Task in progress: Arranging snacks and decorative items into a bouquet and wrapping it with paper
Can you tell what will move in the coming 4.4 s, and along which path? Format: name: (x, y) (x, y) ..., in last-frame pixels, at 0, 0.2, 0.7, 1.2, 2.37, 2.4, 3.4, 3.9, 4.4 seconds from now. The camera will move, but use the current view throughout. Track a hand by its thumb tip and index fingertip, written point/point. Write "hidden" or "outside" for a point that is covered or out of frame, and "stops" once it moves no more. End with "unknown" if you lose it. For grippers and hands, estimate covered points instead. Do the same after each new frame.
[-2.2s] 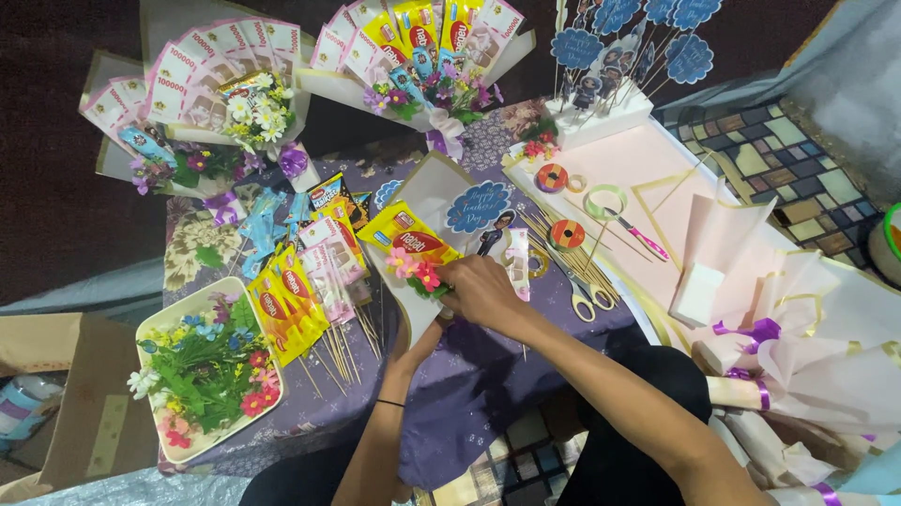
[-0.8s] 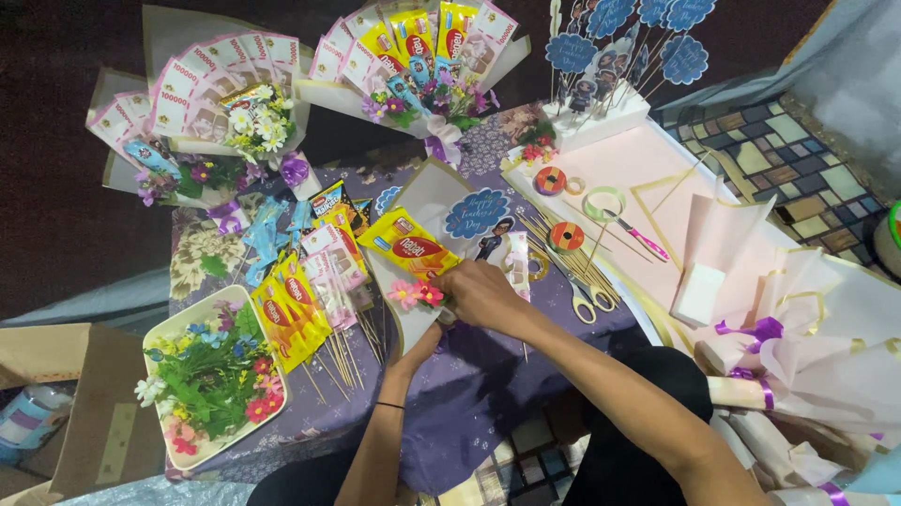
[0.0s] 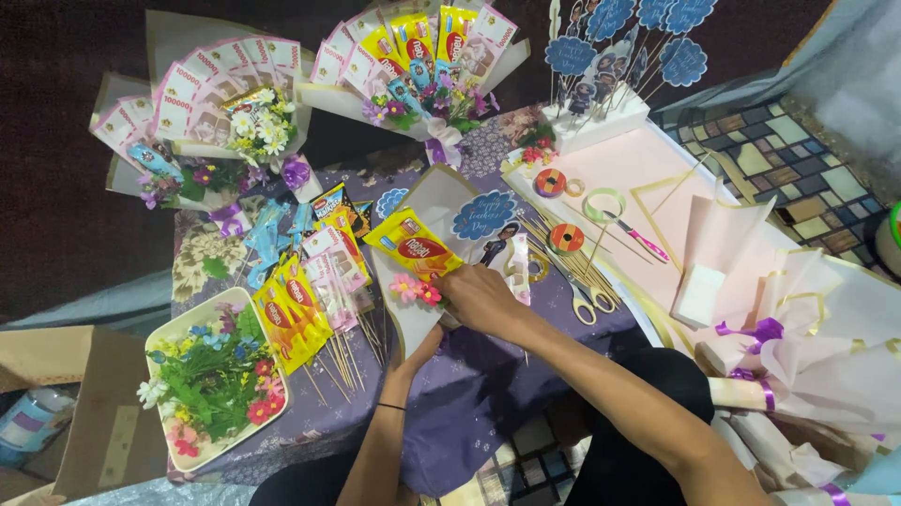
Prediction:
small bouquet with yellow snack, pink flowers and teacher topper: (434, 253) (418, 248) (392, 239) (391, 237) (411, 240) (411, 240) (446, 100) (494, 94) (493, 112)
left hand: (444, 307)/(438, 292) (447, 308)/(442, 293) (449, 299)/(433, 286) (443, 305)/(425, 287) (450, 314)/(438, 292) (450, 315)/(437, 291) (440, 251)/(427, 226) (448, 300)/(442, 267) (454, 305)/(450, 266)
right hand: (449, 303)/(452, 301) (439, 298)/(441, 284) (488, 246)/(486, 231) (456, 324)/(453, 295) (452, 317)/(451, 299) (452, 316)/(451, 298) (456, 202)/(461, 178) (497, 181)/(501, 167) (502, 192)/(501, 173)

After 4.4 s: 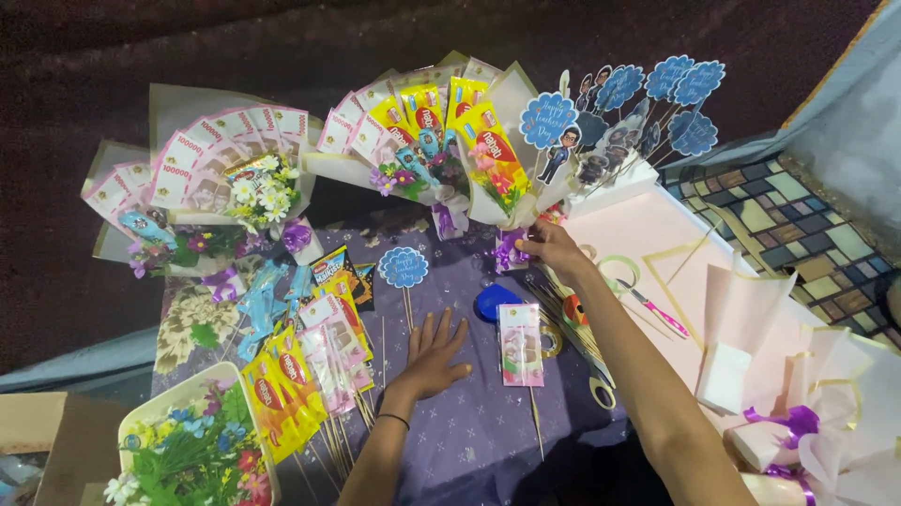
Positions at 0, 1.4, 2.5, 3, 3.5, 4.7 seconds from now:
right hand: (516, 247)/(515, 227) (507, 236)/(508, 219) (532, 230)/(528, 208) (529, 228)/(526, 209) (528, 226)/(526, 209) (535, 244)/(533, 204)

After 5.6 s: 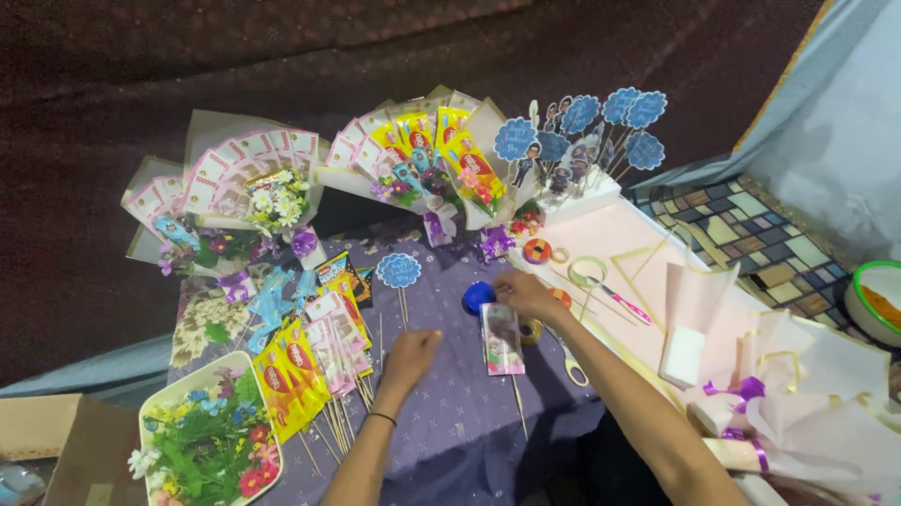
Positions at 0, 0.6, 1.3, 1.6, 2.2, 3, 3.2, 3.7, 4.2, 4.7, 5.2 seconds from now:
pink banknote on a skewer: (503, 339) (502, 327) (501, 338) (475, 331) (463, 313) (455, 299) (456, 298) (410, 290) (401, 290) (407, 304) (410, 303)
left hand: (438, 337)/(440, 341) (387, 346)/(382, 351) (437, 353)/(439, 355) (465, 333)/(454, 321) (469, 337)/(464, 327) (461, 330)/(455, 334) (462, 330)/(457, 332) (427, 313)/(423, 320) (416, 314)/(413, 324) (421, 325)/(417, 334) (424, 330)/(418, 335)
right hand: (501, 297)/(493, 286) (513, 317)/(507, 306) (506, 305)/(510, 303) (485, 300)/(486, 300) (476, 280)/(478, 279) (457, 285)/(458, 283) (457, 286)/(459, 282) (462, 330)/(454, 321) (461, 413)/(450, 368) (438, 357)/(430, 327) (465, 373)/(452, 357)

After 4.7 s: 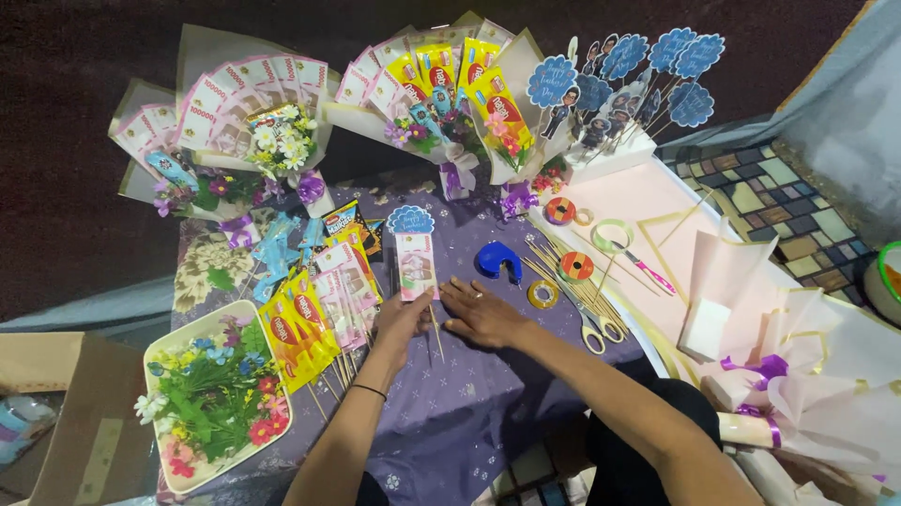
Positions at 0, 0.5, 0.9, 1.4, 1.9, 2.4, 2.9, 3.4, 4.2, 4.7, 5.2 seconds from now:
pink banknote on a skewer: (417, 267) (420, 266) (417, 269) (416, 268) (424, 256) (405, 265) (417, 268) (420, 256) (443, 272) stops
white foam block with translucent paper: (712, 305) (712, 305) (712, 305) (712, 305) (712, 305) (712, 305) (712, 305) (712, 305) (719, 279) (733, 272) (621, 241)
left hand: (431, 290)/(425, 299) (433, 295)/(426, 299) (429, 297)/(423, 299) (428, 297)/(422, 301) (444, 287)/(434, 293) (425, 293)/(415, 299) (427, 297)/(423, 301) (411, 275)/(408, 286) (631, 318)/(635, 323) (622, 331)/(626, 332) (576, 280)/(567, 270)
right hand: (448, 325)/(439, 292) (475, 343)/(462, 325) (485, 362)/(481, 363) (489, 383)/(471, 375) (466, 331)/(467, 330) (486, 407)/(465, 348) (474, 390)/(456, 349) (501, 311)/(489, 310) (668, 295)/(728, 275) (676, 299)/(735, 270) (567, 288)/(599, 225)

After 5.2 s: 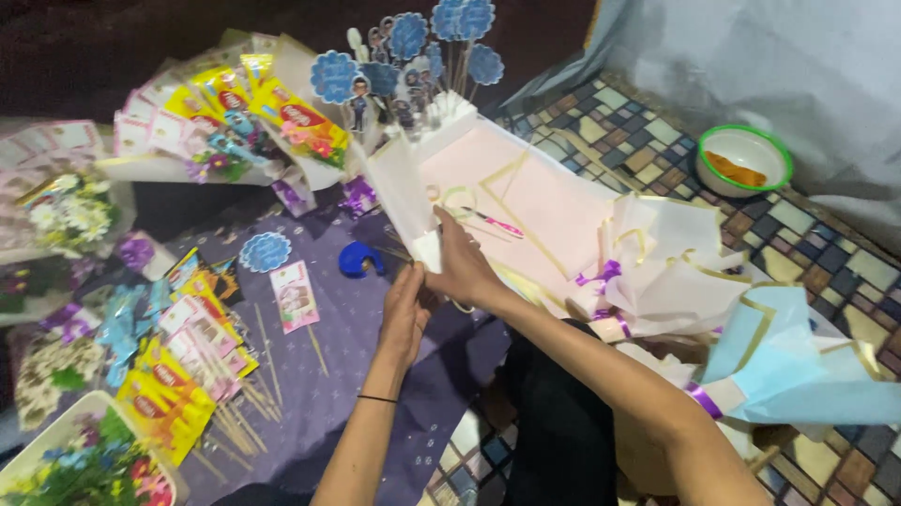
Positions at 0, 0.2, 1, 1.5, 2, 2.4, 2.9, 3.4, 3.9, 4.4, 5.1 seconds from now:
white foam block with translucent paper: (415, 222) (383, 244) (327, 295) (319, 296) (333, 301) (340, 295) (357, 298) (351, 302) (344, 308) (336, 313) (335, 308)
left hand: (423, 265)/(424, 257) (411, 275)/(413, 272) (345, 310)/(340, 303) (370, 311)/(341, 315) (356, 320)/(344, 310) (349, 324)/(341, 309) (365, 331)/(359, 319) (365, 334)/(356, 324) (353, 329)/(355, 332) (352, 341)/(364, 341) (355, 342)/(350, 336)
right hand: (423, 274)/(438, 206) (405, 307)/(404, 229) (358, 320)/(354, 298) (358, 339)/(362, 316) (363, 332)/(363, 313) (372, 320)/(365, 308) (381, 327)/(381, 314) (395, 326)/(391, 321) (414, 315)/(409, 311) (371, 346)/(370, 325) (368, 357)/(368, 325)

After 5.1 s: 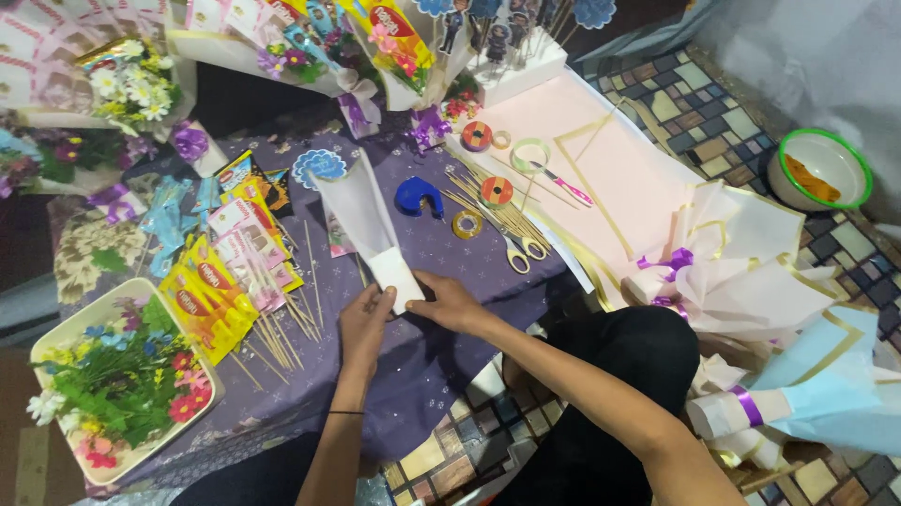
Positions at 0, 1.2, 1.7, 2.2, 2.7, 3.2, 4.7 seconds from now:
white foam block with translucent paper: (380, 250) (376, 244) (382, 253) (392, 243) (414, 233) (453, 232) (453, 232)
translucent white wrapping paper piece: hidden (645, 366) (645, 366) (645, 366) (645, 366) (645, 366) (639, 340)
left hand: (395, 289)/(387, 283) (391, 295)/(381, 277) (404, 300)/(386, 284) (410, 293)/(391, 279) (432, 272)/(397, 266) (643, 348)/(644, 345) (645, 348)/(657, 347)
right hand: (405, 307)/(407, 275) (401, 294)/(400, 273) (405, 299)/(406, 274) (419, 307)/(431, 271) (472, 309)/(463, 282) (648, 412)/(645, 374) (700, 375)/(691, 354)

